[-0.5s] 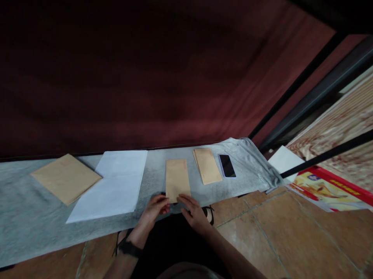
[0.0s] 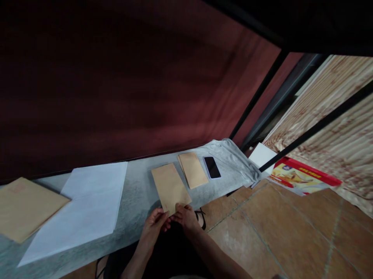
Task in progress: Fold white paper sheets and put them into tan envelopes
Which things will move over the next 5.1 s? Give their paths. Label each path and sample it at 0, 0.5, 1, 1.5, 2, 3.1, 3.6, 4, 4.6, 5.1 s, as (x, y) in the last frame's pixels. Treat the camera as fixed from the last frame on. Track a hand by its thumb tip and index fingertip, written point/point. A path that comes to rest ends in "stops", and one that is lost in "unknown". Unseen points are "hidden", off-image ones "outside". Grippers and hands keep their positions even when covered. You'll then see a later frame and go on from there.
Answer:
tan envelope: (171, 188) (194, 170) stops
white paper sheet: (85, 207) (85, 207) (85, 207) (83, 206) (84, 206) (155, 190) stops
left hand: (169, 212)/(166, 215) (157, 212)/(157, 215) (155, 215)/(155, 216) (115, 226)/(100, 220) (106, 233)/(107, 225) (151, 217)/(150, 208) (148, 215)/(146, 204) (153, 213)/(155, 197) (150, 203)/(145, 191) (152, 175)/(150, 167)
right hand: (177, 202)/(176, 207) (198, 177)/(199, 183) (200, 179)/(199, 185) (191, 193)/(190, 195) (190, 195)/(187, 195) (174, 192)/(174, 192) (175, 192)/(172, 189) (152, 203)/(151, 192) (168, 193)/(170, 181) (155, 172)/(154, 165)

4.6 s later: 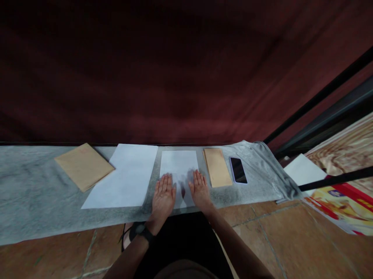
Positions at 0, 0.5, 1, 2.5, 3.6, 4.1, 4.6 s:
left hand: (174, 188)/(171, 176) (177, 163)/(177, 155) (174, 159)/(170, 152) (168, 212)/(167, 195) (181, 211)/(186, 198) (182, 211)/(186, 197) (188, 206)/(190, 192)
right hand: (190, 183)/(194, 172) (180, 161)/(180, 154) (181, 168)/(183, 159) (194, 205)/(197, 191) (173, 163)/(171, 155) (180, 184)/(178, 174) (192, 194)/(193, 182)

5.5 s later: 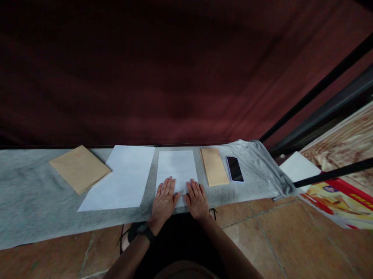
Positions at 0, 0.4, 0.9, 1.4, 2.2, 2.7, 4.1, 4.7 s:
white paper sheet: (177, 177) (177, 178) (176, 178) (176, 180) (176, 178) (176, 177) (176, 186) (174, 183)
left hand: (179, 194)/(175, 181) (173, 192)/(169, 180) (171, 173)/(166, 165) (171, 163)/(168, 155) (172, 212)/(175, 196) (172, 212)/(175, 198) (152, 209)/(157, 200) (157, 200)/(156, 200)
right hand: (186, 197)/(187, 184) (191, 191)/(192, 179) (185, 173)/(187, 164) (181, 162)/(184, 154) (190, 200)/(188, 188) (190, 207)/(189, 193) (203, 210)/(191, 203) (197, 194)/(194, 190)

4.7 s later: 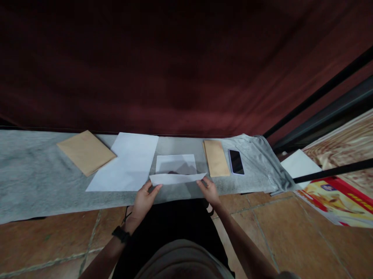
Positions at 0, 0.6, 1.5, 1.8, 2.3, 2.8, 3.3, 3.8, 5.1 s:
left hand: (160, 185)/(159, 185) (159, 177)/(156, 173) (170, 176)/(172, 166) (177, 173)/(173, 163) (178, 171)/(179, 160) (173, 170)/(168, 159) (171, 172)/(166, 162) (166, 192)/(161, 179) (175, 180)/(176, 169)
right hand: (198, 182)/(196, 179) (196, 172)/(195, 173) (178, 173)/(177, 164) (179, 173)/(180, 163) (179, 166)/(179, 157) (183, 167)/(188, 158) (187, 174)/(189, 164) (187, 192)/(191, 179) (180, 172)/(180, 162)

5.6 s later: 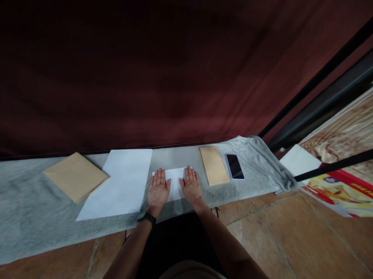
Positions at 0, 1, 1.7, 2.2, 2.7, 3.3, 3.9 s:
white paper sheet: (173, 184) (173, 186) (177, 170) (175, 184) stops
left hand: (169, 182)/(163, 172) (160, 196)/(155, 187) (159, 186)/(163, 180) (160, 190)/(156, 178) (164, 188)/(160, 176) (177, 185)/(173, 174) (169, 188)/(163, 177)
right hand: (181, 180)/(186, 169) (179, 199)/(182, 185) (188, 181)/(181, 174) (184, 197)/(180, 197) (177, 188)/(178, 177) (180, 183)/(183, 172) (187, 182)/(192, 171)

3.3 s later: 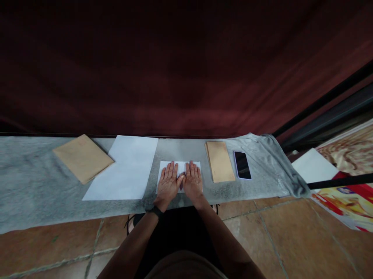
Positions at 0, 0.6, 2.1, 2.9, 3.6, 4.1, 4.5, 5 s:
left hand: (181, 177)/(177, 166) (173, 179)/(167, 168) (180, 200)/(184, 188) (197, 175)/(201, 166) (180, 189)/(180, 176) (174, 200)/(178, 186) (176, 202)/(170, 185) (176, 197)/(176, 182)
right hand: (184, 176)/(187, 164) (191, 176)/(197, 165) (184, 198)/(182, 185) (192, 202)/(186, 194) (194, 201)/(191, 189) (179, 204)/(180, 190) (191, 201)/(194, 187) (184, 192)/(186, 179)

